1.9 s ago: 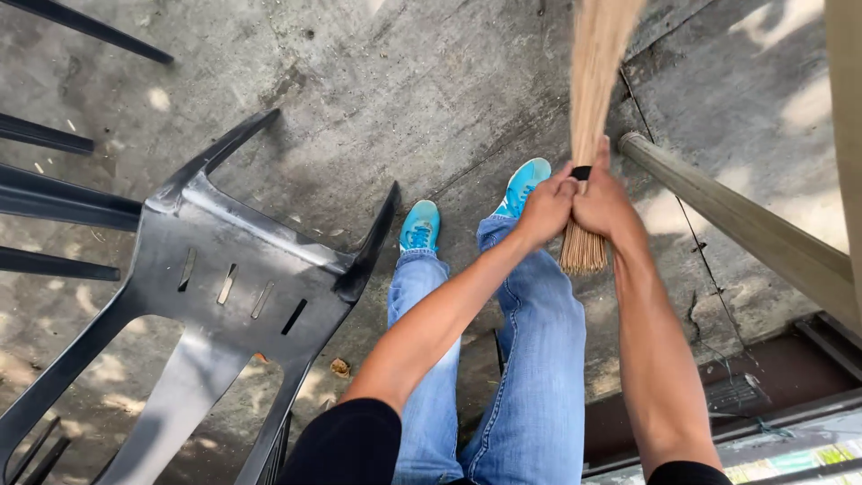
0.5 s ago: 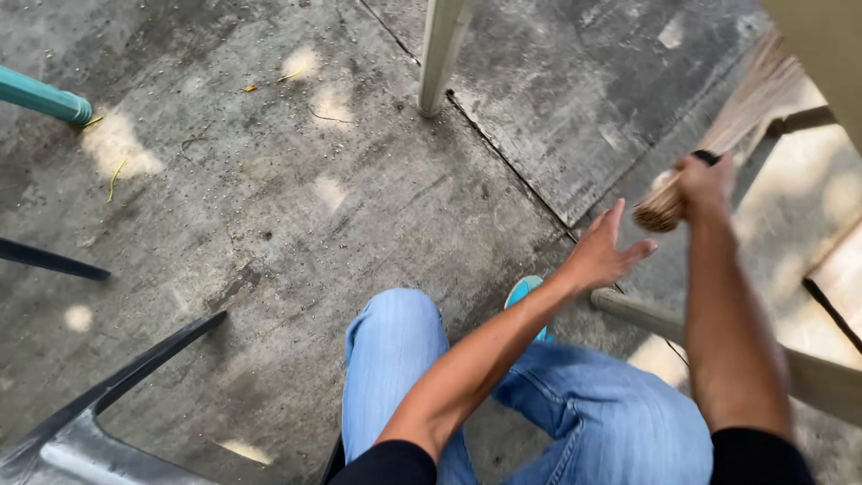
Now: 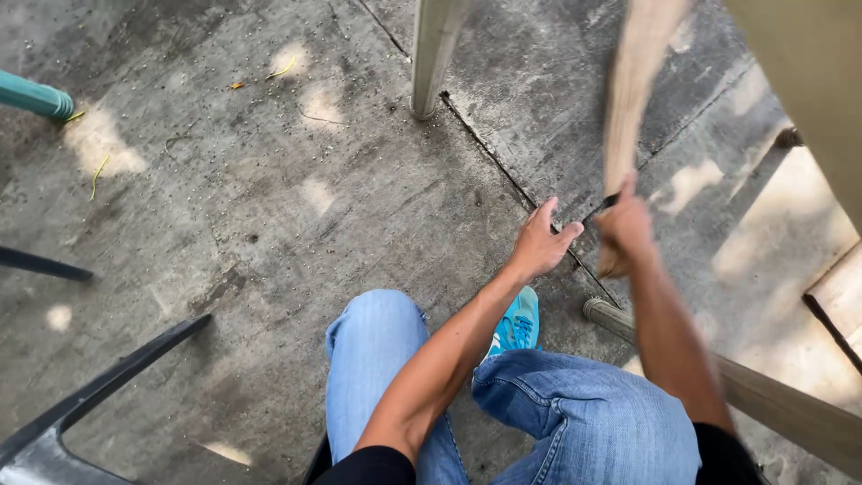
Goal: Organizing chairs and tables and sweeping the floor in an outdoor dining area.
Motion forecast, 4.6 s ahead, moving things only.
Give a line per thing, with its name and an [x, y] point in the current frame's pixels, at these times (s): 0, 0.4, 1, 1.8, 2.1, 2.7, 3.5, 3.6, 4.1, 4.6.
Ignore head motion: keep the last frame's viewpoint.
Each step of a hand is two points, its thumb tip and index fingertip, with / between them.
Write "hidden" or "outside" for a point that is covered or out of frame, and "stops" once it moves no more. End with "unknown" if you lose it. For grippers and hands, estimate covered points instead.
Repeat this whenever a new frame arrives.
straw stick broom: [629, 115] [652, 199] [525, 176] [642, 326] [454, 353] [492, 457] outside outside outside outside
left hand: [580, 224]/[552, 196] [623, 293]/[617, 278] [557, 285]/[565, 285] [637, 413]/[612, 401] outside outside outside outside outside outside
right hand: [594, 219]/[638, 173] [595, 303]/[647, 261] [538, 322]/[562, 261] [619, 446]/[684, 368] outside/[518, 463] outside outside outside outside outside

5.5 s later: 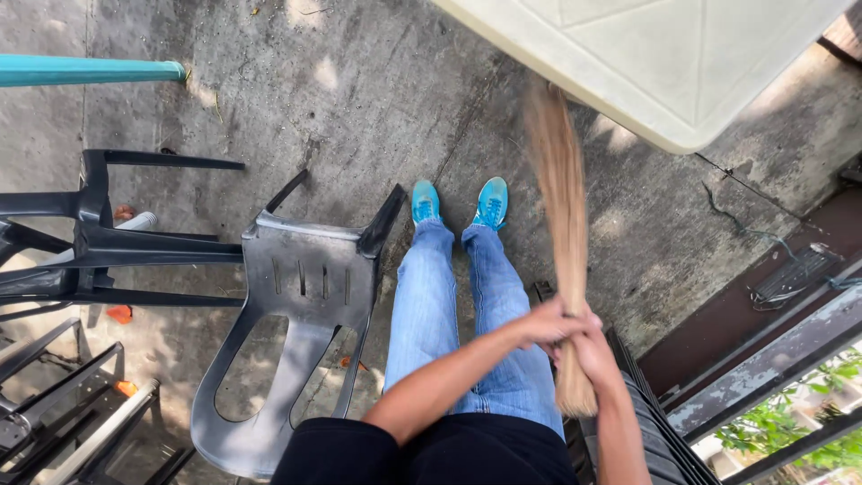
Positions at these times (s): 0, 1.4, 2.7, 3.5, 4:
straw stick broom: [568, 242] [375, 153] [343, 231] [327, 269] [344, 306]
left hand: [597, 324]/[586, 316] [374, 213]/[382, 207] [392, 283]/[392, 270] [318, 329]/[326, 310] [291, 354]/[284, 332]
right hand: [572, 324]/[566, 308] [367, 216]/[373, 203] [384, 290]/[377, 270] [342, 313]/[344, 308] [353, 363]/[362, 325]

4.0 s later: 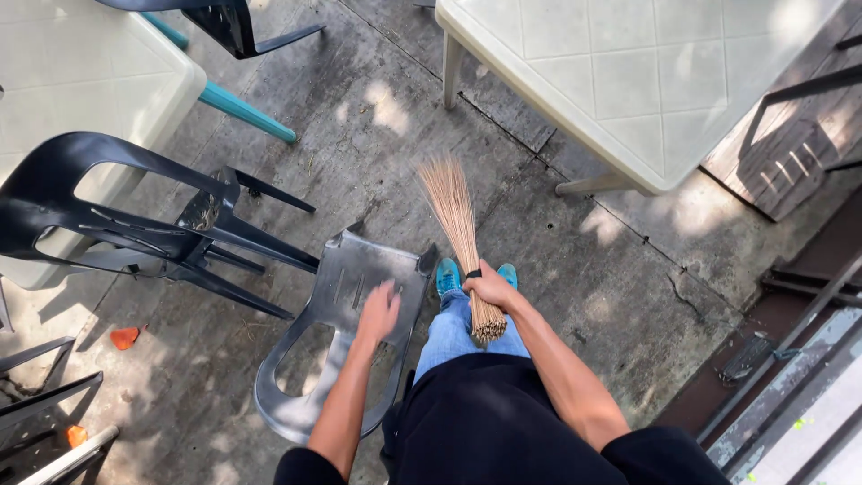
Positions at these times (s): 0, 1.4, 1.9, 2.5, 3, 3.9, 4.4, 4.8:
straw stick broom: [463, 245] [761, 138] outside outside outside outside outside outside
dark gray plastic chair: hidden hidden outside outside outside outside outside [811, 102]
left hand: [397, 298]/[391, 283] [662, 227]/[661, 201] outside outside outside outside outside outside
right hand: [465, 285]/[467, 267] [718, 330]/[766, 286] outside outside outside outside outside outside

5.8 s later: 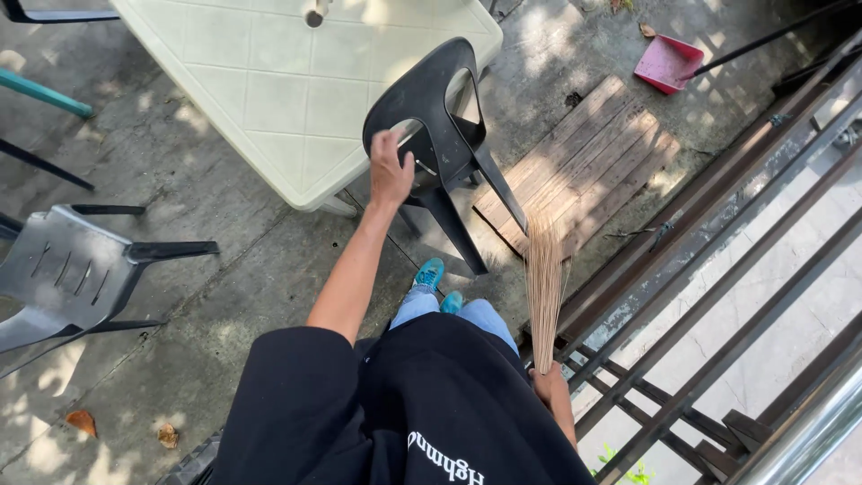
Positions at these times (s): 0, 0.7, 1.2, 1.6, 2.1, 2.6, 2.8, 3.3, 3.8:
straw stick broom: [544, 303] [427, 327] [253, 308] [187, 268] [44, 242] outside outside outside [115, 238]
gray plastic chair: [65, 276] [65, 276] [65, 276] [65, 276] [65, 276] outside [21, 299] outside outside
left hand: [409, 154]/[402, 129] [309, 349]/[301, 338] [221, 326]/[217, 319] [145, 322]/[142, 317] [5, 359]/outside outside outside outside outside
right hand: [531, 368]/[548, 360] [456, 360]/[450, 333] [306, 354]/[307, 314] [217, 301]/[221, 280] [71, 252]/[88, 263] outside outside outside/[0, 283] [123, 256]/[131, 275]

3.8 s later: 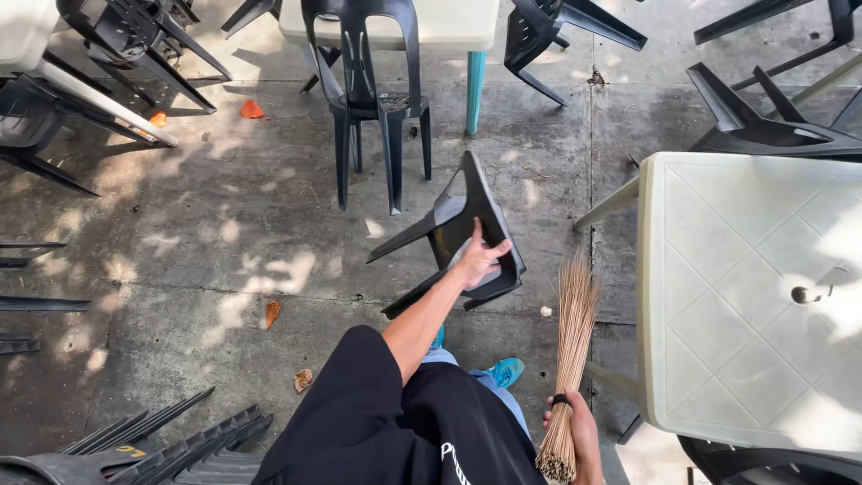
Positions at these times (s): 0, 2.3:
straw stick broom: [570, 364] [415, 326]
gray plastic chair: [469, 240] [462, 343]
left hand: [508, 243]/[475, 220] [375, 343]/[370, 329]
right hand: [569, 387]/[552, 398] [487, 420]/[479, 355]

